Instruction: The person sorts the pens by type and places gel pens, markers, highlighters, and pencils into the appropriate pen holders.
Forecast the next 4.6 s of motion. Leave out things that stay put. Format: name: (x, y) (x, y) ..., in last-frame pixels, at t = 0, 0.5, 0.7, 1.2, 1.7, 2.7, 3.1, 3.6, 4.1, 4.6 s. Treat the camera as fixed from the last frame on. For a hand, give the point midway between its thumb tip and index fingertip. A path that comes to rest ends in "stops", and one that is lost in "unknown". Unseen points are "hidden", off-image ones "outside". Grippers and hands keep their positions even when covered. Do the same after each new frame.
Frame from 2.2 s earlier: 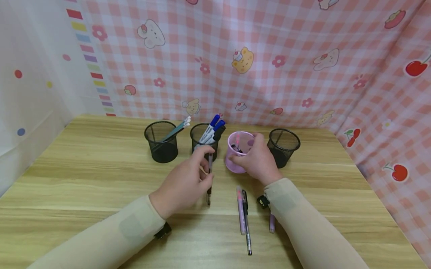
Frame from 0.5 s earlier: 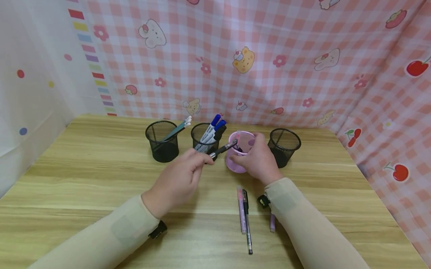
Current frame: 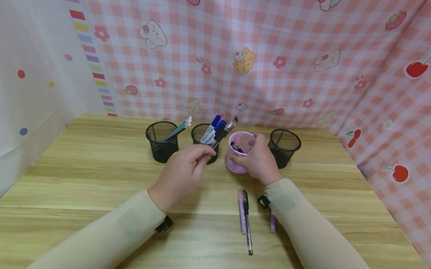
black gel pen: (221, 136) (219, 123) (221, 119) (232, 112) (235, 122) (244, 132) (244, 139) (237, 148) stops
left hand: (212, 153) (223, 139) (228, 134) (237, 127) (237, 133) (244, 148) (245, 152) (234, 138) (232, 191) (229, 141)

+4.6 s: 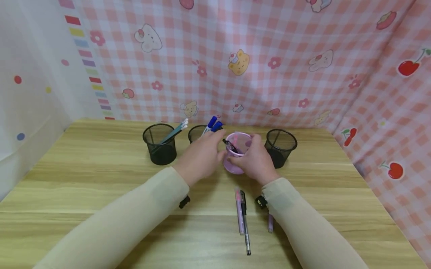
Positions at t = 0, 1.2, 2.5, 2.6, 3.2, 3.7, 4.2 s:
black gel pen: (234, 148) (235, 141) (268, 119) (271, 123) (275, 143) (279, 147) (279, 147)
black gel pen: (235, 149) (235, 149) (273, 127) (278, 131) (278, 146) (282, 148) (282, 148)
left hand: (225, 142) (227, 136) (257, 122) (261, 124) (267, 137) (246, 193) (244, 201)
right hand: (236, 146) (236, 147) (281, 138) (280, 138) (275, 137) stops

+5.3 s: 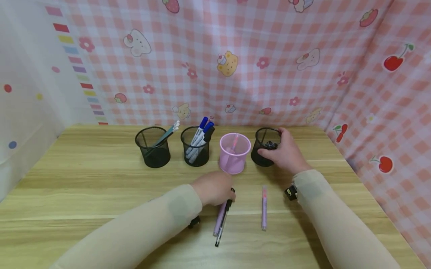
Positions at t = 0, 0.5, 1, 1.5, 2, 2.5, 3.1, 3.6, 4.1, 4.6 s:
pink-purple highlighter: (220, 216) (216, 186) (219, 136) (229, 146) stops
pink-purple highlighter: (265, 208) (265, 208) (265, 208) (265, 208) (265, 208) (265, 208) (288, 226) (265, 226) (269, 227) (236, 167)
left hand: (229, 194) (223, 160) (213, 120) (221, 127) (239, 169) (267, 239) (278, 250) (245, 221) (251, 221) (239, 170)
right hand: (266, 137) (232, 143) (232, 145) (234, 146) (235, 144) (237, 141) (239, 136) (232, 141) (230, 143) (230, 144)

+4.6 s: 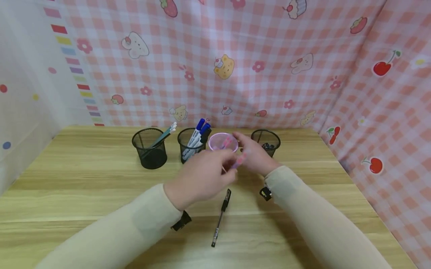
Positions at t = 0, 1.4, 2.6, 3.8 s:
pink-purple highlighter: (232, 167) (223, 148) (228, 148) hidden
left hand: (235, 170) (219, 148) (229, 188) unknown
right hand: (226, 145) (250, 120) (259, 140) unknown

